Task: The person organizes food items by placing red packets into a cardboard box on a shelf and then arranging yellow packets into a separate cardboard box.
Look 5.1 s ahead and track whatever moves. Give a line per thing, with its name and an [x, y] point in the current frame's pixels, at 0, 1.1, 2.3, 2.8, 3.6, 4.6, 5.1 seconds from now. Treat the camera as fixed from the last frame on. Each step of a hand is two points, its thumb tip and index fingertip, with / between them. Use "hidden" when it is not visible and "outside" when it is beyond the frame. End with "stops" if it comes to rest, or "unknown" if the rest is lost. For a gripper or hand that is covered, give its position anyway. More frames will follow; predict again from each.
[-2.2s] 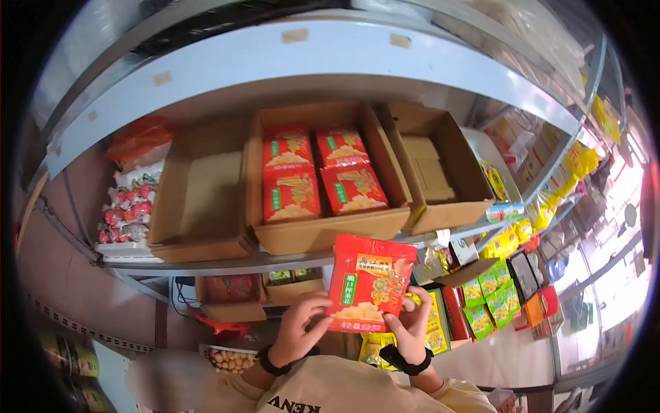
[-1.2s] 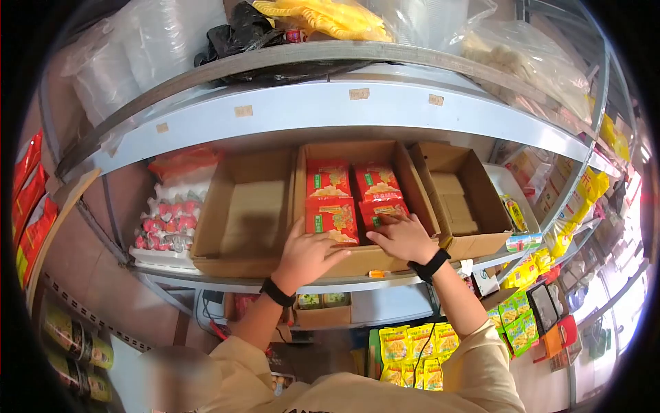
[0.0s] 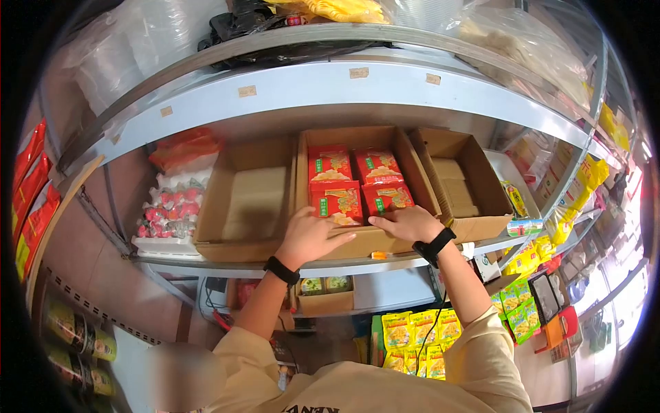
yellow food packet: [436, 362] [436, 362] [436, 362] [436, 362] [452, 355] [363, 322] [307, 278]
left hand: [352, 238]/[334, 224] [355, 238]/[332, 225] [417, 338]/[428, 348] [445, 346]/[442, 354] [461, 343]/[459, 342] [340, 326]/[336, 308] [263, 296]/[258, 268]
right hand: [372, 221]/[382, 225] [376, 223]/[391, 227] [498, 366]/[483, 358] [472, 352]/[470, 352] [480, 352]/[482, 343] [389, 344]/[392, 330] [335, 305]/[333, 287]

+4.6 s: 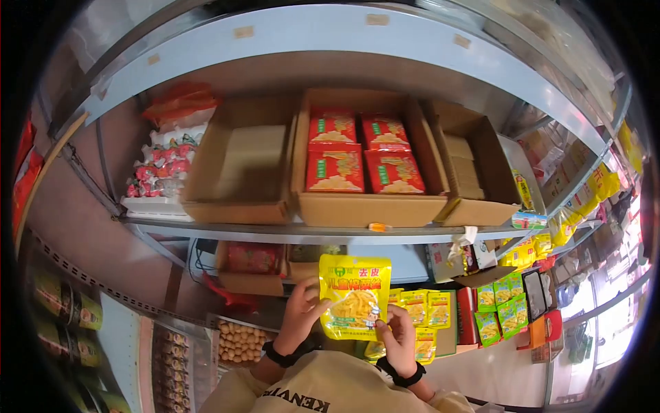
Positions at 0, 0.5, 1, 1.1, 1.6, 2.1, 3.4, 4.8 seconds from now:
yellow food packet: [354, 297] [301, 247] [286, 193] [306, 191] [481, 190] [457, 180] [447, 180] [447, 180]
left hand: [330, 302]/[326, 282] [248, 264]/[244, 233] [226, 219]/[216, 177] [246, 217]/[233, 172] [455, 224]/[469, 181] [487, 197]/[468, 178] [487, 216]/[490, 184] [415, 342]/[413, 345]
right hand: [380, 325]/[384, 311] [326, 281]/[325, 260] [310, 256]/[293, 225] [330, 257]/[318, 220] [494, 245]/[505, 214] [486, 194]/[484, 195] [500, 202]/[505, 186] [441, 349]/[440, 351]

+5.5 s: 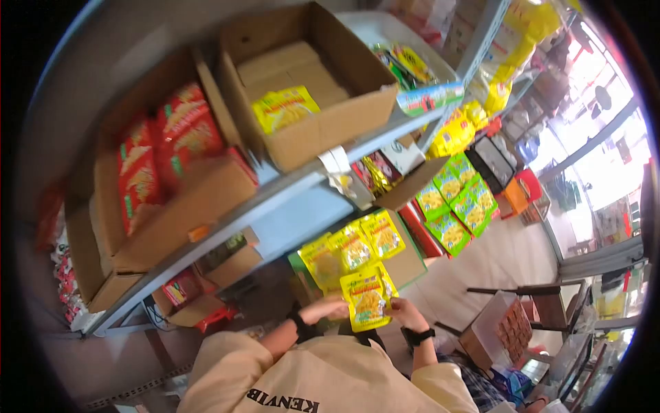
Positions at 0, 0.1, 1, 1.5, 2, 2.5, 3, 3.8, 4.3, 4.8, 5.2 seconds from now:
yellow food packet: [366, 298] [351, 300] [287, 36] [305, 83] [317, 86] [315, 85] [314, 94] stops
yellow food packet: [387, 283] [387, 283] [387, 283] [387, 283] [387, 283] [387, 283] [387, 283] [387, 283] [387, 283] [375, 279] [364, 299]
left hand: [349, 302]/[350, 309] [332, 307]/[336, 306] [303, 77]/[307, 46] [332, 135]/[315, 130] [343, 140]/[329, 132] [351, 103]/[339, 101] [340, 89]/[333, 95] [280, 234]/[288, 199] [342, 292]/[349, 291] [364, 285]/[366, 284] [360, 300]/[365, 296]
right hand: [386, 311]/[388, 312] [375, 312]/[381, 314] [363, 49]/[351, 48] [347, 94]/[353, 94] [347, 111]/[347, 114] [350, 110]/[356, 110] [335, 107]/[340, 113] [398, 157]/[399, 144] [411, 278]/[408, 277] [387, 289]/[400, 279] [376, 307]/[375, 308]

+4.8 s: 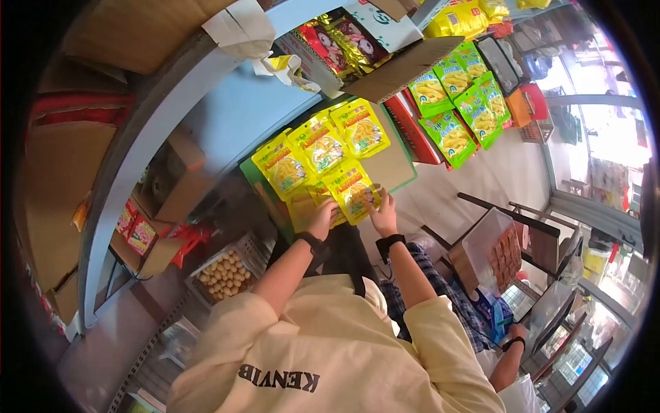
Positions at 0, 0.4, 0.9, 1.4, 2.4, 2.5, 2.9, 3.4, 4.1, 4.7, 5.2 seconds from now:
yellow food packet: [353, 191] [339, 218] [275, 247] hidden hidden hidden hidden hidden hidden hidden hidden
yellow food packet: [326, 199] [326, 199] [326, 199] [326, 199] [326, 199] [326, 199] [326, 199] [326, 199] [331, 197] [335, 226] [280, 220]
left hand: [337, 201]/[341, 197] [334, 221]/[340, 215] [237, 255]/[243, 236] unknown
right hand: [368, 203]/[384, 190] [355, 227]/[354, 227] [312, 260]/[303, 236] unknown

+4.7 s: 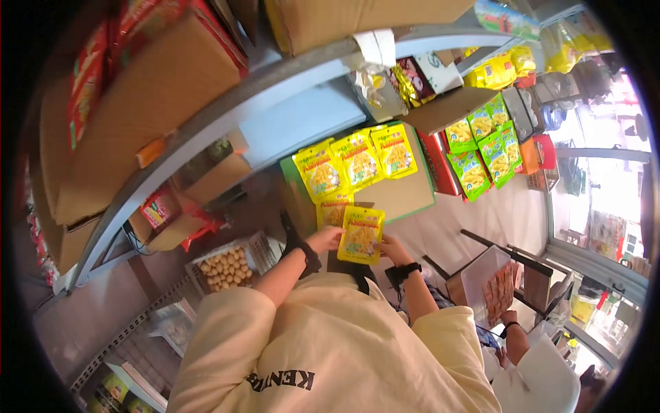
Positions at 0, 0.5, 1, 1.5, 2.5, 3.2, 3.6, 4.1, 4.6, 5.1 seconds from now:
yellow food packet: [361, 234] [359, 203] hidden outside outside outside outside outside stops
yellow food packet: [332, 213] [332, 213] [332, 213] [332, 213] [332, 213] [332, 213] [332, 213] [332, 213] [332, 213] [335, 229]
left hand: [345, 229]/[350, 235] [322, 259]/[316, 195] unknown
right hand: [373, 245]/[369, 240] [394, 228]/[390, 220] unknown

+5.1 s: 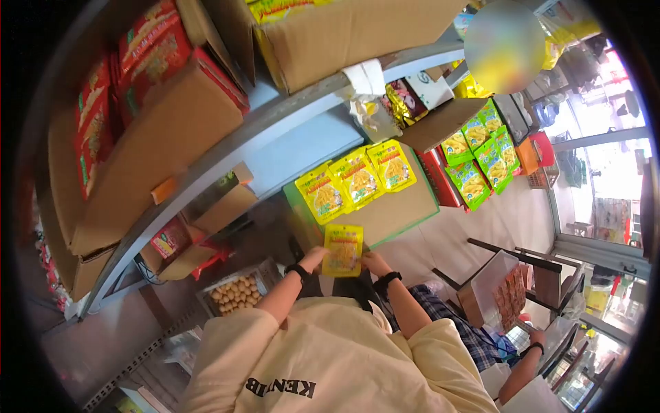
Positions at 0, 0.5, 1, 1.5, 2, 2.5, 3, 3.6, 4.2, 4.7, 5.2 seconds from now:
yellow food packet: [342, 251] [354, 248] hidden outside outside outside outside outside outside outside hidden
left hand: [332, 249]/[335, 252] [324, 264]/[323, 248] unknown
right hand: [354, 257]/[354, 255] [383, 266]/[384, 251] unknown

